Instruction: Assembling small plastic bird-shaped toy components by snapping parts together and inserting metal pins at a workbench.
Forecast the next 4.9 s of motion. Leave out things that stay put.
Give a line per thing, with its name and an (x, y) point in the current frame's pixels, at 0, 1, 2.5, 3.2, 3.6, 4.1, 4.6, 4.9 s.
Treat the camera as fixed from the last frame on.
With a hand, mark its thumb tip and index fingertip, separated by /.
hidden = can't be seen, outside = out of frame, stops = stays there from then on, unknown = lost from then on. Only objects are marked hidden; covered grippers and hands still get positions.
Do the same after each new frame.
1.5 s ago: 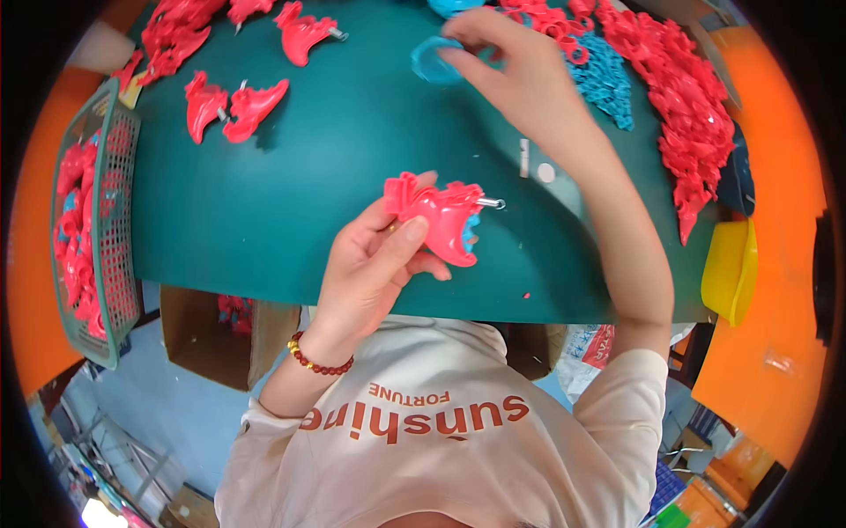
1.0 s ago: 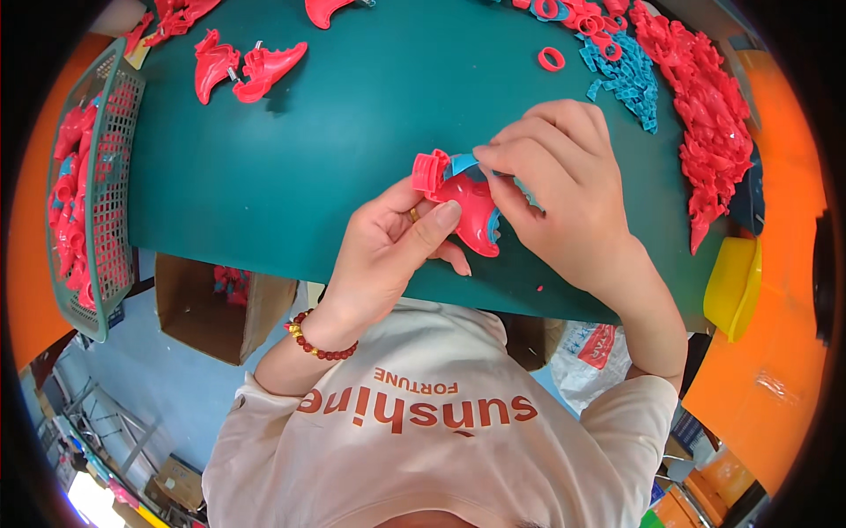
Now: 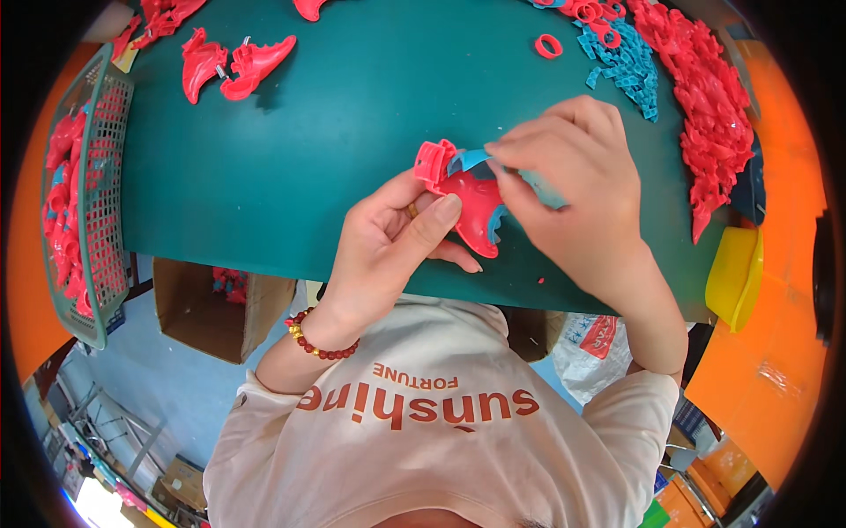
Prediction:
red toy shell with metal spring: (467, 209) (490, 293) (474, 241) (462, 235) (464, 225) (467, 229) (543, 219) (571, 191)
blue domed plastic cover: (472, 160) (458, 271) (435, 221) (465, 268) (482, 252) (490, 225) (550, 215) (582, 186)
red toy half shell: hidden hidden (543, 204) (518, 244) (514, 224) (524, 220) (552, 244) (575, 212)
left hand: (451, 197)/(469, 179) (442, 235)/(482, 230) (392, 198)/(469, 191) (466, 295)/(473, 203) (481, 318)/(472, 194) (486, 277)/(477, 165) (509, 252)/(532, 183) (541, 61)/(546, 30)
right hand: (512, 163)/(506, 154) (563, 215)/(564, 141) (524, 264)/(555, 144) (487, 310)/(525, 165) (501, 298)/(509, 160) (501, 275)/(511, 161) (522, 269)/(553, 181) (553, 223)/(585, 163)

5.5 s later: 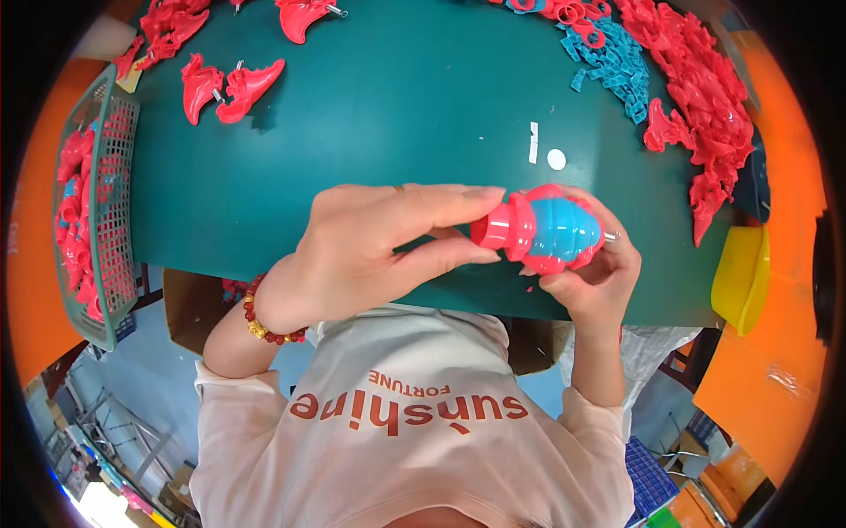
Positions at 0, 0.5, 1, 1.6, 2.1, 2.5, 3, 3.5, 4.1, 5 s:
red toy shell with metal spring: (549, 230) (516, 253) (460, 248) (461, 241) hidden hidden hidden hidden hidden hidden
blue domed plastic cover: (563, 228) (506, 245) (418, 236) (452, 230) hidden hidden hidden hidden hidden hidden
red toy half shell: (555, 261) (535, 265) (469, 258) (489, 236) hidden hidden hidden hidden hidden hidden
red plastic ring: (490, 227) (448, 257) (439, 277) (426, 302) hidden hidden hidden hidden hidden hidden
red toy shell with metal spring: (249, 88) (249, 88) (249, 88) (249, 88) (249, 88) (332, 119) (458, 192) (474, 210) (463, 204) (468, 222)
small blue toothed insert: hidden hidden hidden hidden hidden hidden (566, 111) (516, 160) (486, 189) (500, 222)
left hand: (461, 246)/(484, 195) (471, 324)/(503, 190) (460, 291)/(463, 191) (452, 330)/(451, 181) (88, 154)/(59, 136) (317, 163)/(319, 136) (428, 231)/(443, 211) (438, 253)/(461, 238) (434, 254)/(461, 232) (431, 275)/(470, 265)
right hand: (526, 287)/(553, 190) (484, 305)/(528, 201) (460, 296)/(479, 215) (515, 215)/(454, 233) (526, 222)/(513, 188) (607, 126)/(600, 113) (577, 113)/(582, 107) (537, 178)/(531, 154) (518, 211)/(510, 198) (503, 249)/(489, 223)

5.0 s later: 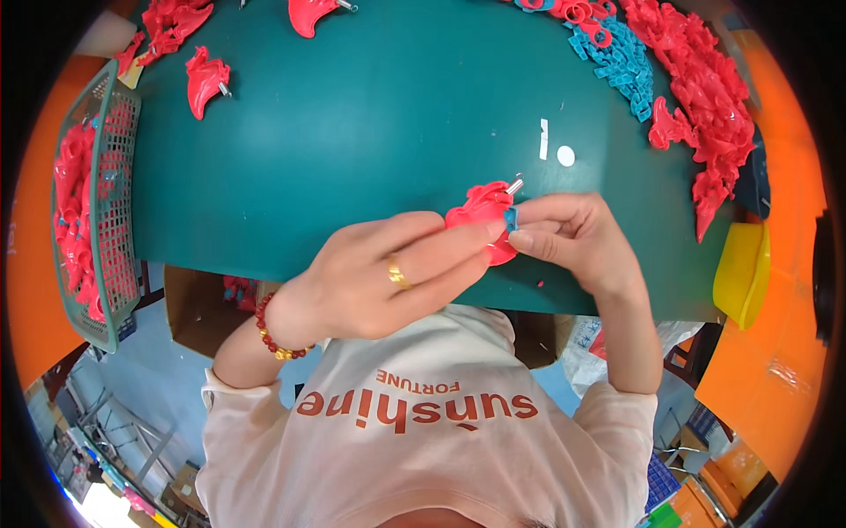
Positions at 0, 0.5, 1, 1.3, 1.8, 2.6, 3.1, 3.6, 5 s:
red toy shell with metal spring: (481, 219) (444, 191) (442, 189) (443, 188) (452, 199) (450, 202) (449, 207) (481, 291) (450, 221)
small blue toothed insert: (510, 219) (475, 202) (476, 202) (478, 202) (485, 210) (484, 217) (481, 216) (508, 281) (483, 197)
blue domed plastic cover: (538, 0) (538, 0) (504, 24) (494, 55) (463, 156) (446, 158) (449, 167) (453, 269) (447, 255)
red toy half shell: (671, 127) (671, 127) (671, 127) (671, 127) (671, 127) (671, 127) (671, 127) (671, 127) (500, 237)
red plastic ring: outside outside (517, 19) (461, 102) stops
left hand: (443, 272)/(484, 262) (416, 191)/(429, 148) (416, 191)/(432, 146) (417, 191)/(433, 146) (432, 203)/(441, 156) (427, 203)/(449, 177) (429, 203)/(447, 170) (441, 258)/(477, 252) (452, 279)/(450, 187)
right hand: (514, 246)/(499, 220) (570, 29)/(562, 16) (530, 29)/(526, 16) (524, 47)/(520, 33) (498, 153)/(493, 127) (489, 157)/(479, 146) (498, 176)/(478, 153) (518, 236)/(495, 176) (479, 304)/(521, 164)

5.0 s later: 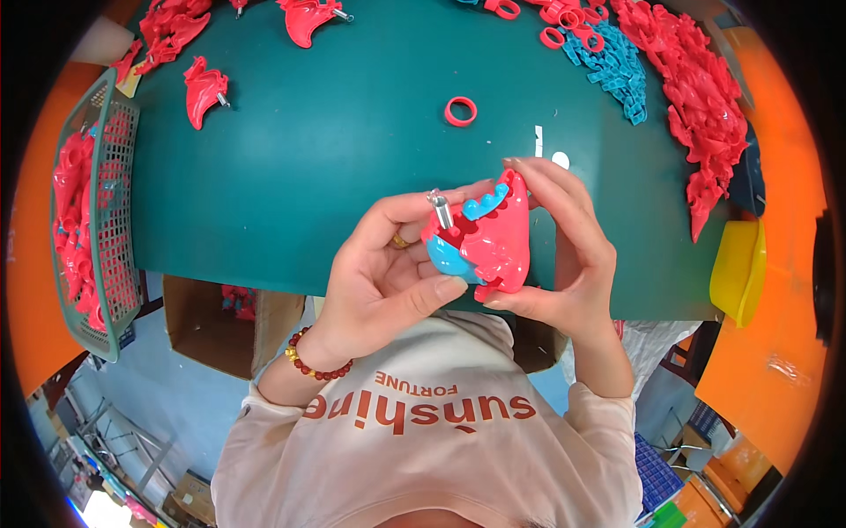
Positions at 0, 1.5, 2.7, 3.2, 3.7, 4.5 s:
red toy shell with metal spring: (452, 227) (451, 239) (542, 224) (566, 219) (539, 248) (480, 252)
blue domed plastic cover: (449, 260) (471, 244) (550, 222) (580, 218) (549, 251) (486, 243)
red toy half shell: (501, 242) (500, 233) (551, 254) (576, 254) (537, 283) (494, 278)
red plastic ring: (460, 111) (460, 111) (460, 111) (508, 208) (480, 226) (432, 267)
left hand: (454, 283)/(451, 193) (470, 308)/(463, 188) (468, 179)/(479, 123) (499, 222)/(514, 180) (473, 250)/(475, 188) (385, 142)/(494, 131)
right hand: (480, 307)/(519, 171) (485, 282)/(483, 178) (509, 279)/(539, 193) (532, 280)/(539, 185) (480, 300)/(542, 200) (468, 309)/(473, 236)

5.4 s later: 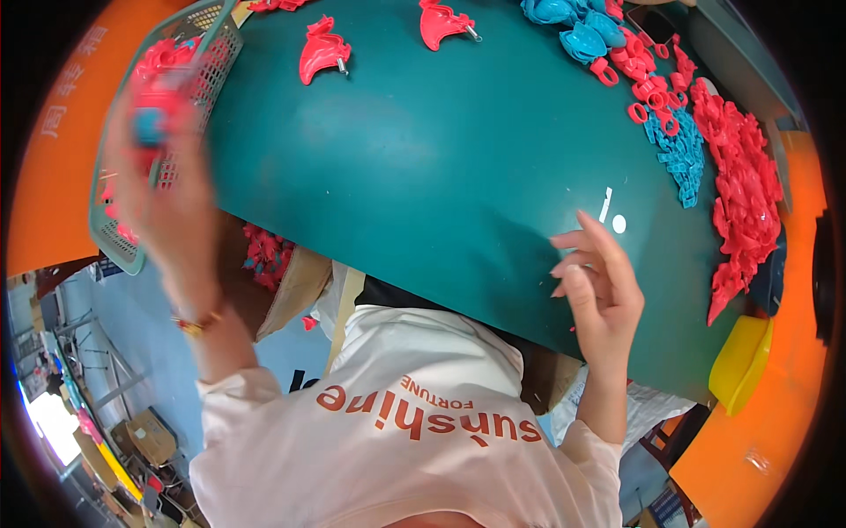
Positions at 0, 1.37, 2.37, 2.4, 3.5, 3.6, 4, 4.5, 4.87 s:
red toy shell with metal spring: (322, 50) (522, 227) (536, 264) (545, 258) (519, 237) (525, 247) (519, 246) (518, 252) (523, 245)
small blue toothed insert: hidden (557, 200) (553, 260) (558, 258) (542, 254) (544, 260) (539, 268) (536, 275) (541, 267)
blue domed plastic cover: (583, 44) (583, 44) (583, 44) (583, 44) (532, 192) (526, 212) (523, 209) (522, 216) (531, 208)
left hand: (186, 120)/(145, 95) (504, 228)/(506, 209) (534, 276)/(547, 245) (527, 276)/(548, 246) (437, 159)/(546, 223) (447, 159)/(550, 230) (450, 158)/(546, 237) (457, 160)/(541, 232) (466, 156)/(546, 226)
right hand: (567, 265)/(572, 218) (583, 214)/(586, 202) (551, 283)/(546, 266) (552, 284)/(547, 267) (560, 185)/(561, 164) (552, 208)/(552, 190) (555, 218)/(555, 204) (552, 230)/(552, 221) (568, 221)/(568, 211)

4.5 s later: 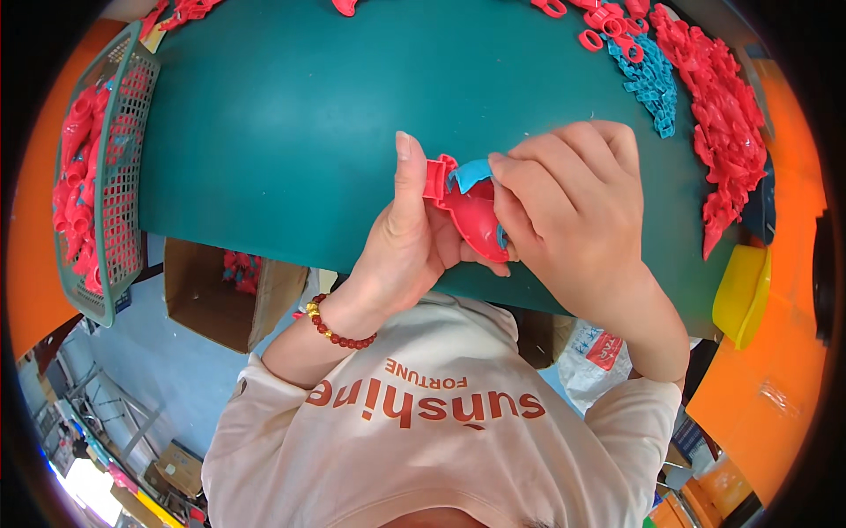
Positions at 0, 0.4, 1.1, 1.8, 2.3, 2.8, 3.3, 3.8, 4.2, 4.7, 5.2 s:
red toy shell with metal spring: (473, 215) (478, 207) (481, 202) (476, 217) (493, 223) (533, 239) (526, 261) (494, 210) (488, 214) (496, 230) (553, 232)
small blue toothed insert: (502, 236) (506, 227) (506, 231) (507, 235) (512, 206) (553, 217) (546, 251) (536, 186) (529, 182) hidden hidden
blue domed plastic cover: (471, 174) (479, 163) (477, 165) (475, 175) (478, 210) (507, 225) (510, 257) (502, 236) (514, 240) (527, 233) (567, 236)
red toy half shell: hidden hidden hidden hidden (717, 204) (622, 175) (551, 214) (538, 231) (538, 218) (549, 229) (559, 264)
left hand: (386, 127)/(501, 186) (395, 120)/(505, 179) (399, 119)/(506, 164) (417, 132)/(512, 181) (454, 195)/(497, 188) (468, 193)/(529, 181) (483, 253)/(516, 215) (493, 262)/(502, 169) (506, 304)/(513, 174) (497, 306)/(511, 164) (504, 270)/(545, 192)
right hand: (511, 183)/(507, 173) (528, 170)/(524, 159) (523, 172)/(516, 164) (520, 198)/(507, 167) (701, 182)/(721, 183) (644, 210)/(648, 171) (544, 260)/(575, 166) (505, 286)/(562, 156) (518, 290)/(543, 159) (532, 277)/(539, 165) (520, 286)/(552, 183)

